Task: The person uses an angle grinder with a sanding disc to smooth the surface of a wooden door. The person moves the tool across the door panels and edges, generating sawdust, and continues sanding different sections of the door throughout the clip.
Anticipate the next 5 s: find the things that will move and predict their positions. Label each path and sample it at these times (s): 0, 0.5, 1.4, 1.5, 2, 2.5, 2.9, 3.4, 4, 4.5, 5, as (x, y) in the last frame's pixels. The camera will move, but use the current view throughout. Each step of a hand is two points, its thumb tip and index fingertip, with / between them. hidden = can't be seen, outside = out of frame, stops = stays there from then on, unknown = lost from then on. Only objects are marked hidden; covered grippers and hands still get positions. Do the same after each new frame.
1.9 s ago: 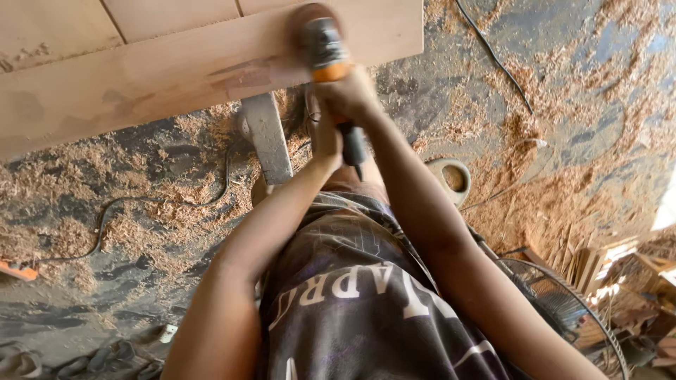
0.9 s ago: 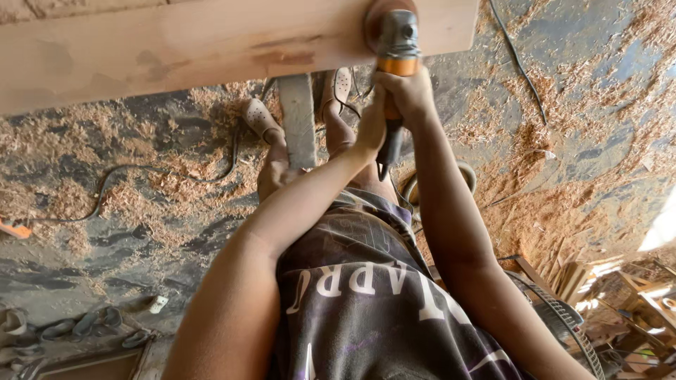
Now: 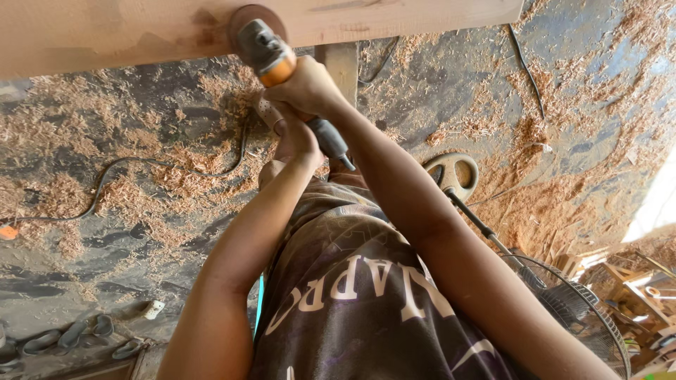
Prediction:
orange and grey angle grinder with sanding disc: (278, 71) (382, 65) (332, 29) (314, 33) (388, 41) (393, 60) (515, 48) (423, 58) (294, 68) (352, 70) (469, 42)
left hand: (265, 109)/(295, 95) (362, 89)/(390, 93) (308, 56)/(343, 63) (288, 65)/(325, 69) (369, 68)/(394, 93) (391, 76)/(405, 81) (489, 68)/(490, 101) (401, 79)/(424, 93) (278, 96)/(317, 100) (338, 98)/(368, 105) (453, 73)/(451, 102)
right hand: (268, 98)/(282, 88) (362, 83)/(370, 74) (308, 45)/(315, 44) (289, 52)/(299, 50) (365, 58)/(374, 54) (386, 73)/(395, 69) (502, 55)/(500, 49) (404, 70)/(408, 63) (275, 91)/(285, 84) (340, 92)/(351, 83) (451, 53)/(451, 48)

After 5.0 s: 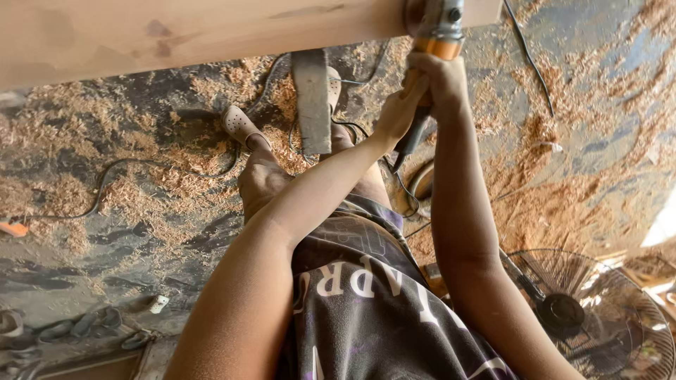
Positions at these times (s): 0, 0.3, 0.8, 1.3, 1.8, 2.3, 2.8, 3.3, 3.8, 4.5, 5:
orange and grey angle grinder with sanding disc: (436, 49) (316, 66) (86, 84) (113, 84) (244, 61) (120, 59) (11, 80) (5, 89) (175, 63) (155, 31) (28, 42)
left hand: (423, 80)/(425, 110) (307, 95)/(335, 120) (115, 122)/(151, 125) (127, 122)/(167, 127) (236, 86)/(276, 116) (115, 90)/(168, 102) (14, 114)/(79, 108) (20, 127)/(76, 114) (171, 88)/(218, 104) (153, 60)/(211, 90) (19, 73)/(97, 78)
right hand: (414, 61)/(416, 56) (295, 80)/(301, 76) (77, 116)/(96, 106) (95, 118)/(115, 107) (216, 77)/(222, 69) (89, 78)/(104, 76) outside/(12, 101) outside/(10, 106) (140, 83)/(156, 74) (113, 49)/(124, 42) outside/(17, 62)

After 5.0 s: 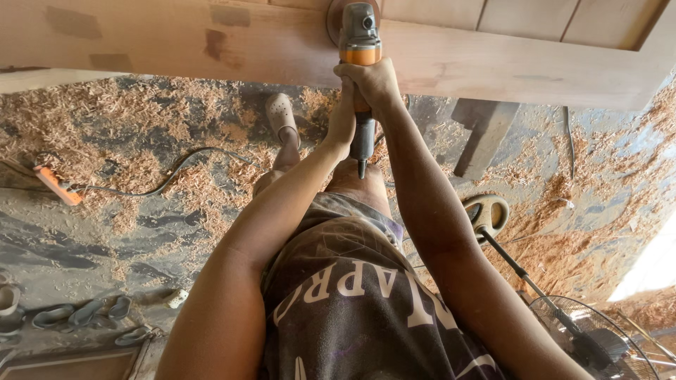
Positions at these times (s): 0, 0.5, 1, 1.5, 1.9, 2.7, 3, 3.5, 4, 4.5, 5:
orange and grey angle grinder with sanding disc: (361, 57) (235, 56) (371, 69) (357, 76) (460, 79) (426, 73) (380, 68) (261, 56) (337, 74) (403, 77) (436, 88)
left hand: (343, 77)/(372, 90) (228, 89)/(265, 91) (349, 88)/(373, 106) (337, 100)/(364, 111) (436, 96)/(452, 121) (405, 92)/(425, 115) (361, 88)/(386, 105) (250, 90)/(281, 89) (316, 99)/(341, 102) (378, 94)/(396, 115) (416, 108)/(430, 130)
right hand: (339, 70)/(346, 69) (222, 80)/(239, 75) (348, 81)/(356, 78) (343, 94)/(353, 90) (445, 87)/(449, 86) (409, 82)/(413, 81) (359, 81)/(364, 80) (245, 83)/(261, 78) (319, 93)/(332, 88) (378, 83)/(385, 82) (420, 104)/(428, 97)

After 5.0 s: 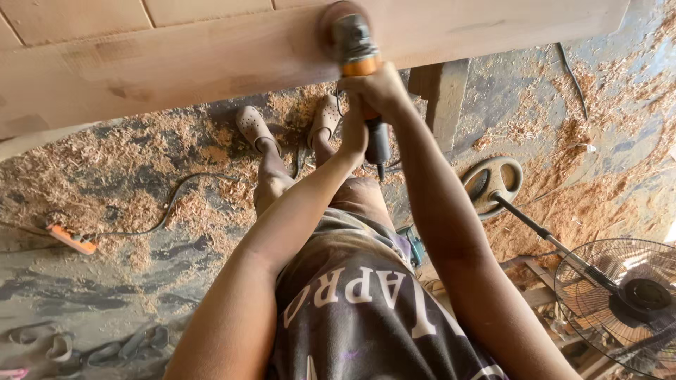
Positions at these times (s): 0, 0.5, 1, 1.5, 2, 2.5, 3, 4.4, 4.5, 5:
orange and grey angle grinder with sanding disc: (361, 68) (423, 82) (317, 97) (207, 112) (243, 116) (411, 93) (314, 104) (344, 86) (343, 86) (247, 99)
left hand: (349, 94)/(376, 113) (405, 102)/(422, 124) (307, 119)/(340, 135) (203, 140)/(240, 131) (248, 142)/(276, 139) (396, 114)/(407, 139) (303, 125)/(334, 142) (330, 109)/(353, 137) (326, 107)/(350, 133) (233, 122)/(272, 127)
right hand: (343, 90)/(352, 80) (404, 93)/(406, 85) (293, 114)/(300, 107) (192, 140)/(206, 128) (228, 143)/(243, 128) (389, 106)/(392, 99) (289, 121)/(296, 112) (321, 98)/(323, 95) (319, 99)/(321, 96) (224, 119)/(233, 110)

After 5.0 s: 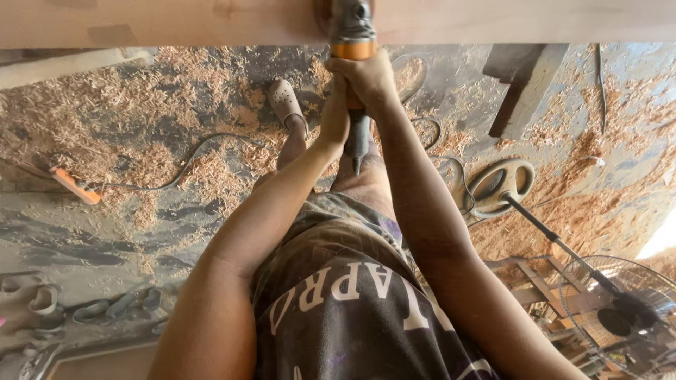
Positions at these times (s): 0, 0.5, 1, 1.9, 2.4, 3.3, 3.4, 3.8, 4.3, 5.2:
orange and grey angle grinder with sanding disc: (354, 50) (315, 50) (553, 48) (221, 44) (96, 45) (201, 2) outside outside (69, 11) (341, 18)
left hand: (332, 74)/(364, 86) (303, 84)/(335, 89) (525, 65)/(518, 97) (220, 85)/(254, 76) (115, 84)/(165, 79) (195, 43)/(243, 61) (141, 38)/(189, 41) outside/(49, 50) (73, 55)/(130, 59) (325, 51)/(348, 89)
right hand: (330, 68)/(339, 59) (307, 76)/(319, 67) (532, 55)/(529, 54) (211, 76)/(231, 67) (87, 82)/(107, 66) (172, 28)/(188, 21) (120, 27)/(139, 20) outside/(6, 32) (24, 41)/(61, 32) (309, 29)/(317, 20)

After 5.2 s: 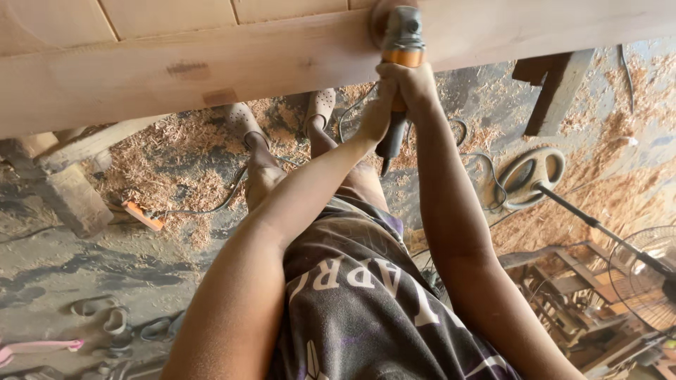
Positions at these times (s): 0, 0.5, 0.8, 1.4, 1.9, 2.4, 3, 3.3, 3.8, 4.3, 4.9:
orange and grey angle grinder with sanding disc: (402, 58) (290, 62) (212, 67) (165, 118) (291, 106) (351, 86) (199, 85) (118, 106) (260, 111) (194, 125) (428, 103)
left hand: (387, 84)/(403, 112) (283, 91)/(319, 106) (209, 98)/(252, 103) (185, 150)/(216, 139) (288, 131)/(312, 137) (340, 107)/(359, 134) (192, 115)/(227, 113) (142, 139)/(174, 127) (250, 125)/(276, 124) (229, 136)/(255, 136) (412, 123)/(422, 141)
right hand: (383, 73)/(386, 64) (268, 81)/(275, 77) (194, 92)/(206, 87) (153, 148)/(172, 132) (270, 130)/(279, 122) (326, 98)/(331, 89) (175, 109)/(190, 103) (107, 139)/(127, 125) (233, 132)/(245, 120) (187, 149)/(202, 133) (408, 113)/(414, 105)

